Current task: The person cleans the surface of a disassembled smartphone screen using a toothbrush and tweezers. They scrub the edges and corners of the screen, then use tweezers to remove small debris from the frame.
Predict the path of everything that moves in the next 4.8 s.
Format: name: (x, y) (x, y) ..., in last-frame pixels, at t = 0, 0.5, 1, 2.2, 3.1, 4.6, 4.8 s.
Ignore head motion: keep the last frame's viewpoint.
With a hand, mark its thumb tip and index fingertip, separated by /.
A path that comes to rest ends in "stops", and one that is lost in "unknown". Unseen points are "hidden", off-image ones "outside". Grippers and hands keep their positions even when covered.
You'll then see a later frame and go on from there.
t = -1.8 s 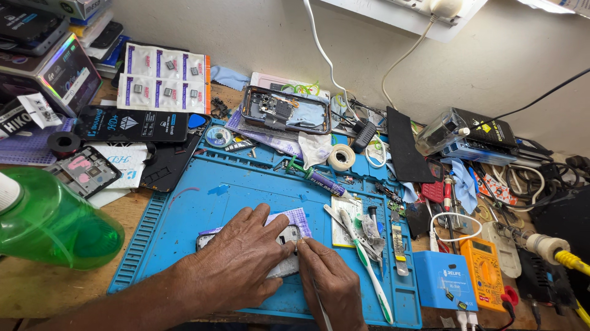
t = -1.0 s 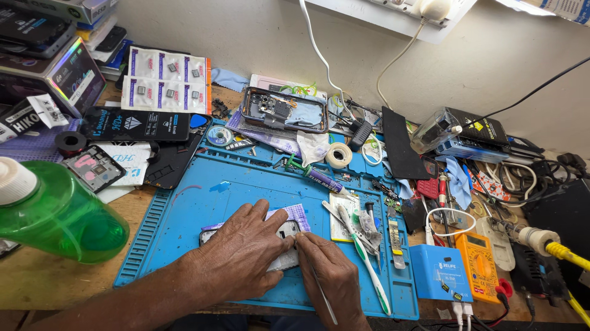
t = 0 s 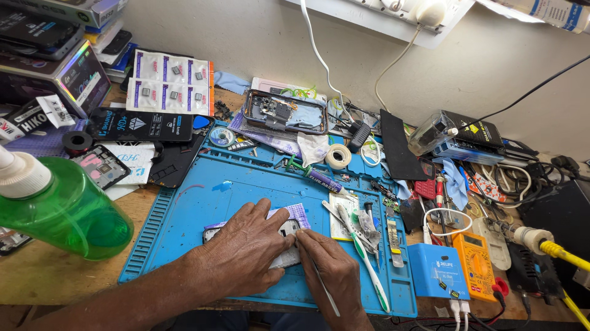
metal tweezers: (324, 285) (323, 285) (321, 282) (336, 229) (338, 232) (329, 213) (337, 221)
right hand: (300, 248)/(301, 232) (300, 249)/(301, 233) (302, 249)/(303, 234) (310, 225)/(309, 222) (307, 228)/(308, 225) (308, 221)/(308, 218) (307, 221)/(306, 219)

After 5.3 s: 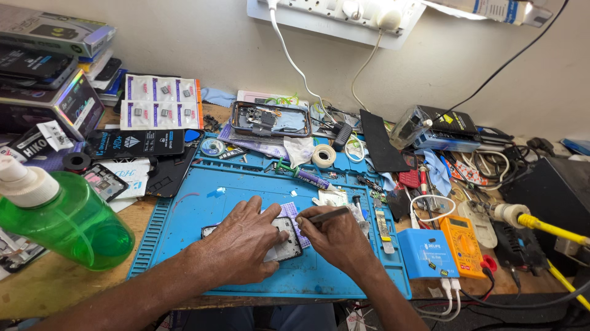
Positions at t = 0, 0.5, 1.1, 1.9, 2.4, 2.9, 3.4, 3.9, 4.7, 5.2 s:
metal tweezers: (324, 216) (333, 231) (348, 249) (344, 263) (337, 246) (334, 226) (311, 204) (311, 197) (262, 216) (300, 189)
disassembled smartphone screen: (253, 243) (252, 244) (255, 242) (255, 243) (252, 241) (252, 240) (251, 244) (254, 245) (241, 253) (249, 244)
purple patterned sheet: (285, 210) (285, 210) (285, 210) (285, 210) (285, 210) (285, 210) (285, 210) (285, 210) (242, 222) (240, 216)
left hand: (266, 265)/(279, 243) (268, 266)/(280, 242) (273, 262)/(286, 231) (271, 261)/(281, 230) (268, 263)/(283, 239) (266, 264)/(278, 242) (265, 269)/(282, 243) (271, 269)/(284, 240) (246, 280)/(255, 247) (251, 277)/(254, 244)
right hand: (298, 219)/(300, 219) (300, 230)/(302, 229) (313, 250)/(311, 249) (314, 258)/(309, 254) (306, 244)/(306, 242) (303, 227)/(305, 225) (289, 210)/(292, 210) (286, 211)/(286, 208) (260, 216)/(257, 209) (265, 202)/(264, 198)

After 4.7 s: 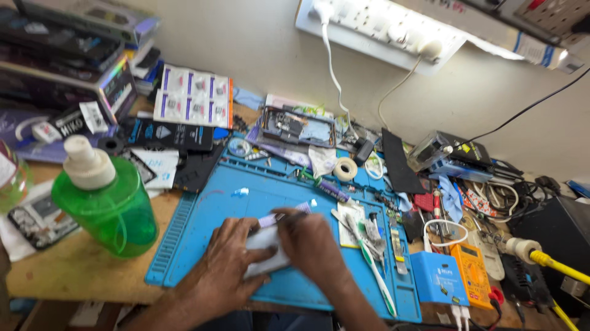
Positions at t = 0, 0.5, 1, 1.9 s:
metal tweezers: (289, 218) (330, 196) (323, 195) (345, 203)
disassembled smartphone screen: (264, 252) (272, 244) (273, 243) (280, 244)
right hand: (288, 218)/(284, 209) (293, 204)/(290, 199) (292, 209)/(289, 200) (318, 205)/(316, 199)

